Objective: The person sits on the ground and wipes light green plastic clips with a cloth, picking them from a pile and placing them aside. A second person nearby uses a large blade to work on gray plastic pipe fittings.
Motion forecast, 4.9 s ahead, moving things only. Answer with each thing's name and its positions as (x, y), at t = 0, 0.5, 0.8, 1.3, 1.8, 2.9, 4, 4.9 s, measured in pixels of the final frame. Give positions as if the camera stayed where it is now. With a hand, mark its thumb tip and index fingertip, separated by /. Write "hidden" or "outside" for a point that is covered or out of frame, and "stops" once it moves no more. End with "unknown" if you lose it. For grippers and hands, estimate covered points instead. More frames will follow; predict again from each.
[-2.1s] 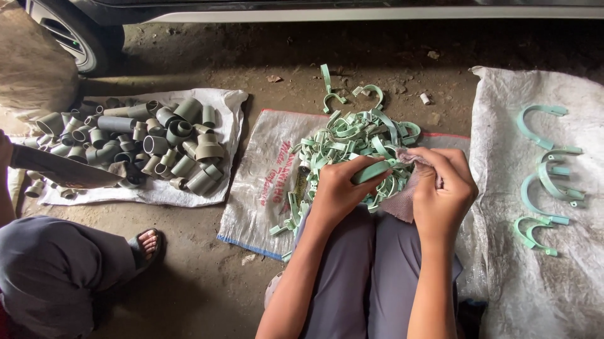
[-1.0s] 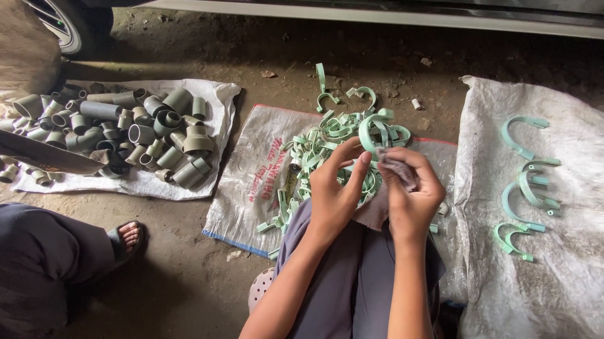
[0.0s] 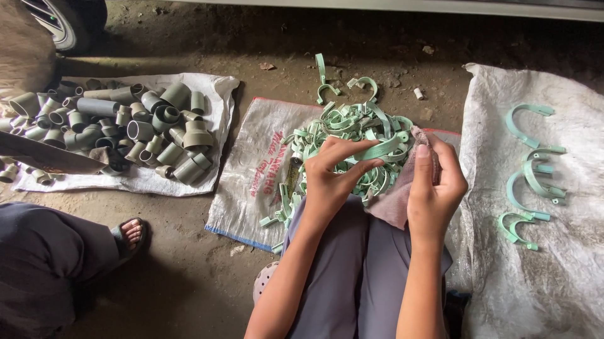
light green plastic clip: (381, 149) (376, 152) (373, 154) (379, 154) (384, 146) (377, 145) (359, 138) (347, 140)
pink cloth: (400, 190) (391, 199) (389, 198) (387, 199) (378, 203) (385, 200) stops
left hand: (381, 163)/(374, 140) (380, 162)/(375, 143) (383, 162)/(377, 144) (382, 163)/(378, 144) (382, 163)/(376, 144) (377, 156)/(370, 139) (350, 141)/(351, 136) (347, 142)/(341, 135)
right hand: (427, 146)/(422, 134) (398, 149)/(391, 143) (396, 149)/(388, 149) (407, 149)/(396, 153) (397, 151)/(385, 161) (405, 150)/(399, 140) (402, 151)/(391, 149) (399, 153)/(395, 147)

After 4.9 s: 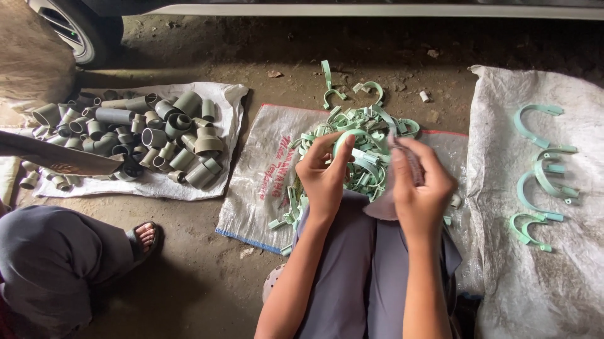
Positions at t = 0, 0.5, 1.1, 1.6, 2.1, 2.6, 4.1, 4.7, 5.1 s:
light green plastic clip: (351, 137) (356, 137) (367, 142) (376, 153) (380, 148) (368, 150) (399, 173) (398, 174) (385, 143)
pink cloth: (389, 190) (390, 193) (397, 192) (385, 192) (394, 189) (380, 194) (417, 189) (421, 192) (431, 181)
left hand: (351, 138)/(345, 132) (357, 143)/(349, 133) (366, 149)/(358, 134) (380, 159)/(378, 143) (381, 157)/(378, 144) (373, 155)/(367, 141) (394, 170)/(398, 169) (394, 174)/(397, 169) (368, 153)/(368, 140)
right hand: (402, 147)/(398, 142) (407, 145)/(404, 144) (416, 147)/(416, 142) (407, 145)/(404, 139) (416, 146)/(416, 142) (395, 149)/(390, 144) (444, 140)/(425, 154) (443, 143)/(424, 158) (458, 142)/(450, 137)

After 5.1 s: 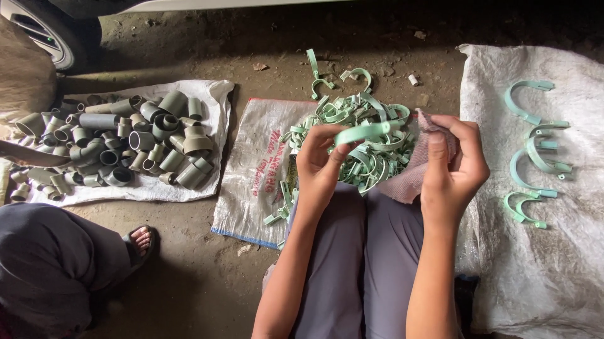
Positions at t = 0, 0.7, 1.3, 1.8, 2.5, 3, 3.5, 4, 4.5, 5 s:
light green plastic clip: (363, 132) (365, 131) (367, 133) (355, 137) (354, 152) (395, 117) (387, 117) (387, 118) (393, 125) (395, 125)
pink cloth: (412, 168) (393, 171) (408, 161) (382, 172) (359, 182) (409, 163) (415, 164) (369, 189) (374, 185) (375, 188)
left hand: (347, 143)/(346, 130) (354, 141)/(355, 130) (362, 147)/(357, 134) (359, 142)/(357, 131) (344, 127)/(354, 143) (366, 150)/(375, 127) (357, 146)/(360, 135) (354, 140)/(360, 132) (361, 143)/(362, 135) (360, 145)/(362, 141)
right hand: (436, 126)/(428, 122) (412, 129)/(408, 129) (434, 130)/(443, 123) (392, 133)/(394, 129) (368, 145)/(368, 136) (446, 132)/(448, 122) (454, 132)/(454, 123) (373, 139)/(368, 134) stops

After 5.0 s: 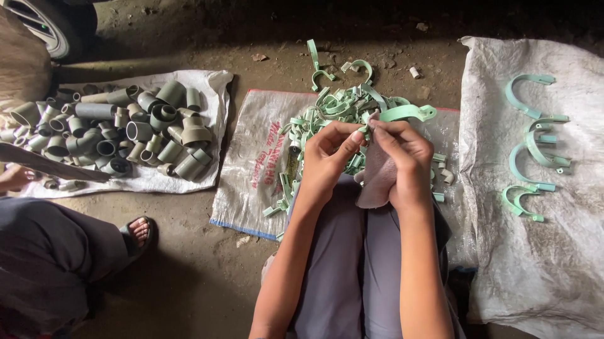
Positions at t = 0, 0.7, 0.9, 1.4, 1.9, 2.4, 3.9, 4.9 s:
light green plastic clip: (398, 112) (392, 109) (391, 105) (375, 120) (345, 123) (337, 130) (367, 126) (358, 146)
pink cloth: (377, 175) (376, 177) (374, 176) (371, 180) (345, 187) (372, 174) (389, 174) (400, 171)
left hand: (362, 132)/(364, 128) (368, 134)/(364, 136) (362, 134)/(359, 136) (364, 138)/(360, 108) (329, 129)/(330, 115) (322, 129)/(323, 115) (353, 131)/(354, 116) (344, 132)/(360, 123)
right hand: (379, 129)/(374, 123) (375, 126)/(371, 119) (373, 123)/(370, 115) (370, 136)/(365, 123) (343, 146)/(332, 151) (386, 134)/(379, 111) (404, 124)/(404, 124) (435, 143)/(433, 147)

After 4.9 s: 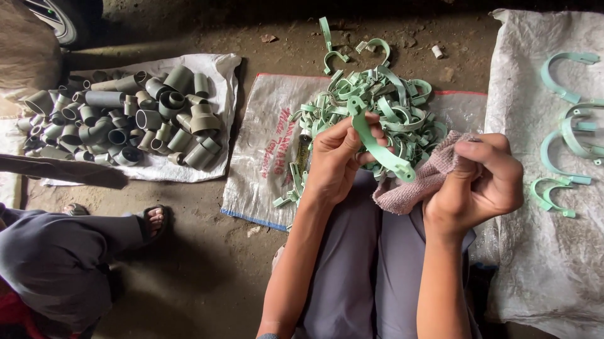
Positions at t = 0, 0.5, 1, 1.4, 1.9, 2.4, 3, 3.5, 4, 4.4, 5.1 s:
light green plastic clip: (374, 145) (381, 153) (392, 165) (389, 161) (390, 165) (389, 160) (395, 160) (395, 162) (398, 148) stops
pink cloth: (423, 177) (400, 186) (412, 187) (418, 195) (423, 190) (421, 192) (427, 195) (425, 198) (417, 198) (408, 198) (402, 204)
left hand: (359, 131)/(376, 118) (369, 135)/(390, 125) (386, 145)/(407, 138) (386, 146)/(408, 137) (390, 149)/(412, 142) (387, 146)/(408, 138) (395, 152)/(413, 137) (397, 155)/(413, 139) (394, 150)/(408, 132) stops
right hand: (467, 146)/(465, 151) (425, 148)/(422, 148) (419, 135)/(431, 134) (427, 134)/(433, 133) (444, 132)/(462, 138) (439, 132)/(441, 126) (439, 135)/(447, 127) (437, 137)/(450, 129) (422, 132)/(441, 128) (426, 131)/(429, 130) (425, 133)/(430, 130)

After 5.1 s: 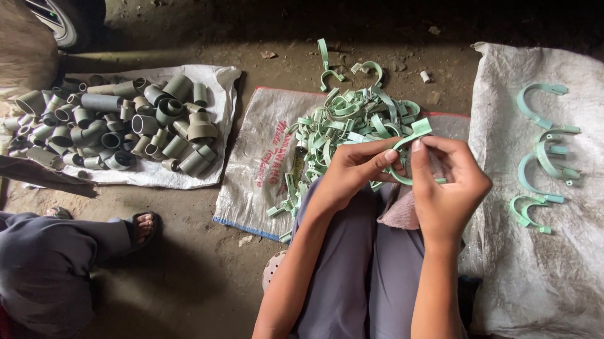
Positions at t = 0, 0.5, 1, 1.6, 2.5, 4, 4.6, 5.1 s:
light green plastic clip: (396, 154) (398, 156) (398, 157) (394, 155) (398, 152) (358, 114) (365, 116) (378, 122)
pink cloth: (401, 207) (403, 204) (403, 203) (400, 206) (401, 205) (395, 190) stops
left hand: (394, 156)/(405, 142) (395, 158)/(401, 142) (397, 158)/(403, 141) (395, 157)/(402, 141) (398, 155)/(407, 138) (356, 133)/(361, 108) (360, 135)/(365, 109) (370, 138)/(377, 113)
right hand: (423, 143)/(426, 141) (427, 139)/(432, 138) (431, 140)/(437, 136) (423, 141)/(425, 136) (424, 138)/(427, 137) (411, 151)/(409, 150) (398, 159)/(393, 159) (399, 156)/(394, 157)

